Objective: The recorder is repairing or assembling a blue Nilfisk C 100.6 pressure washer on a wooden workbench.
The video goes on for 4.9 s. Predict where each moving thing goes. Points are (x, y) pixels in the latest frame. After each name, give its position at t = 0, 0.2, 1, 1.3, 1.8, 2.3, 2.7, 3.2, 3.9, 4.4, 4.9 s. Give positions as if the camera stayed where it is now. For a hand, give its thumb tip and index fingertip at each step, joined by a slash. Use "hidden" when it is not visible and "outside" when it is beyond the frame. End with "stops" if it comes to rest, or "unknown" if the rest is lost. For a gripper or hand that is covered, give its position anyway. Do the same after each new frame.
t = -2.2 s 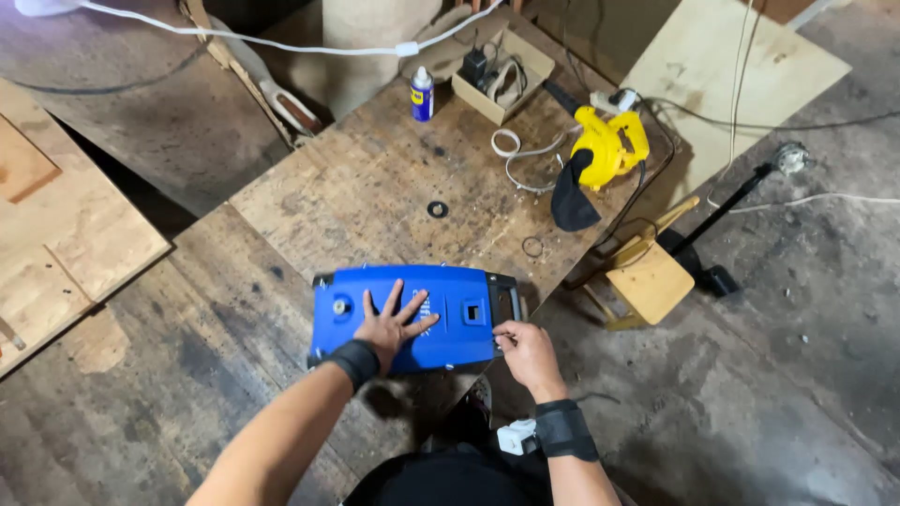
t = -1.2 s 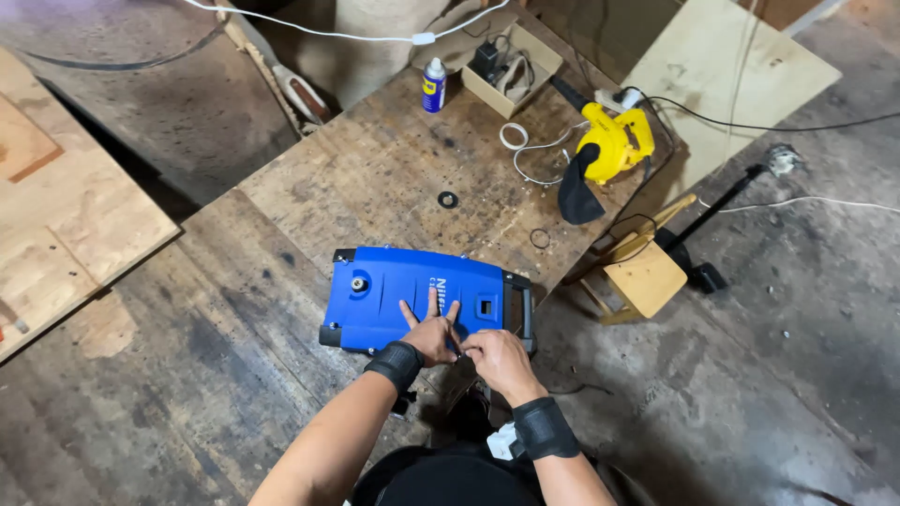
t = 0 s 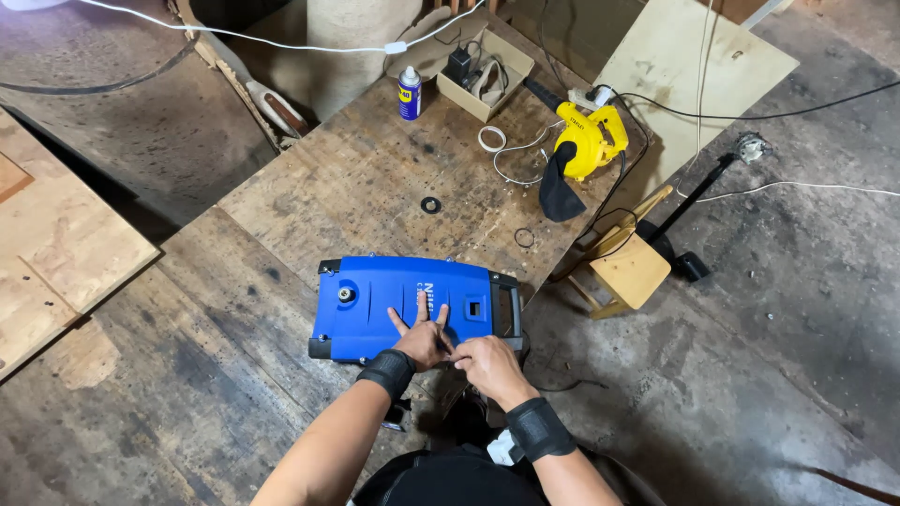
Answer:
right hand: (460, 361)/(455, 357) (458, 362)/(455, 356) (455, 344)/(446, 351) (457, 335)/(450, 354) (450, 353)/(461, 345) (451, 357)/(447, 351) (447, 364)/(456, 353) (460, 357)/(455, 352) (453, 334)/(461, 356) (452, 347)/(456, 339) (449, 343)/(464, 354)

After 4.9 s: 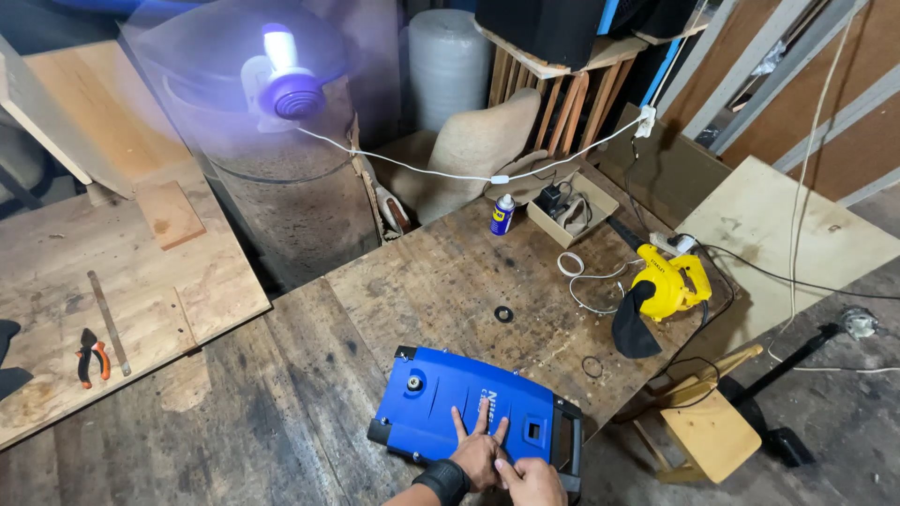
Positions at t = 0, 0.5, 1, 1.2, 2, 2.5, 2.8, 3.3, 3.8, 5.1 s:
right hand: (499, 465)/(512, 481) (504, 481)/(513, 483) (504, 466)/(524, 480) (505, 468)/(525, 479) (494, 468)/(514, 482) (507, 476)/(502, 464) (512, 477)/(503, 465) (503, 469)/(521, 475) (498, 477)/(491, 455) (503, 474)/(497, 464)

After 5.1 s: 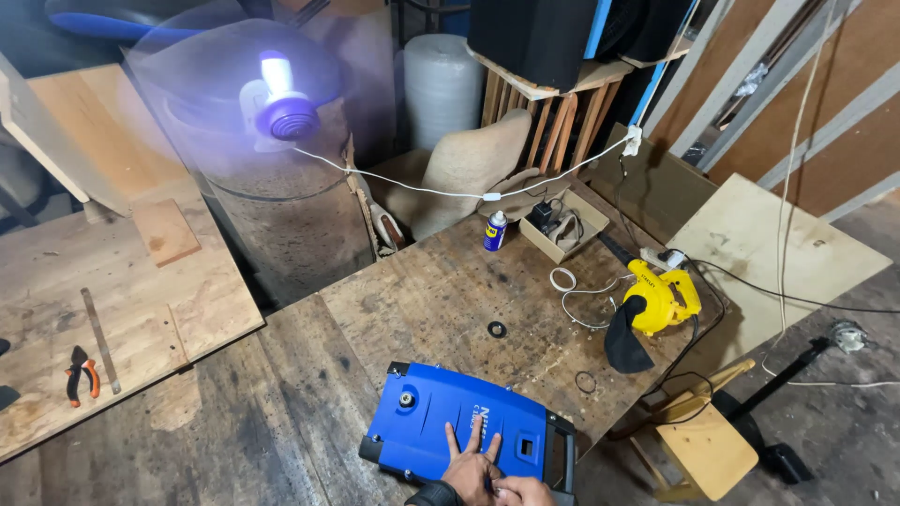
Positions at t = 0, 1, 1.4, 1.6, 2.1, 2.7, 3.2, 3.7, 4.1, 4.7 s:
left hand: (498, 500)/(495, 489) (498, 500)/(502, 481) (497, 500)/(501, 487) outside/(500, 485) outside/(498, 489) outside/(497, 488) (492, 498)/(498, 479) outside/(499, 479) (496, 492)/(499, 446) (495, 496)/(496, 486)
right hand: (501, 493)/(496, 483) (501, 494)/(494, 489) (495, 495)/(497, 482) (506, 491)/(495, 485) (506, 490)/(494, 488) (501, 484)/(519, 499) (489, 492)/(493, 490) (501, 489)/(490, 471) (497, 484)/(488, 486) (496, 477)/(493, 489)

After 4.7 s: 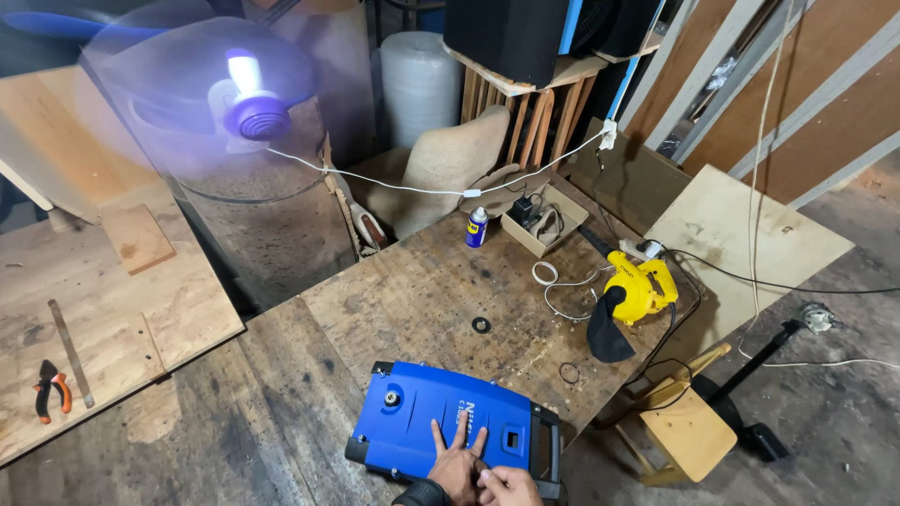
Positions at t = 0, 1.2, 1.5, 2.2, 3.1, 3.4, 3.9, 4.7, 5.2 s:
blue Nilfisk pressure washer: (453, 426) (455, 439) (445, 432) (437, 414) (424, 398) stops
left hand: (482, 492)/(483, 481) (465, 499)/(465, 463) (428, 491)/(425, 427) (392, 457)/(416, 395) (460, 490)/(472, 481) (469, 484)/(476, 460) (473, 490)/(473, 474) stops
right hand: (484, 473)/(481, 485) (550, 455)/(543, 451) (553, 422)/(550, 416) (527, 439)/(534, 431) (491, 489)/(487, 479) (484, 489)/(481, 482) (480, 484)/(476, 479) stops

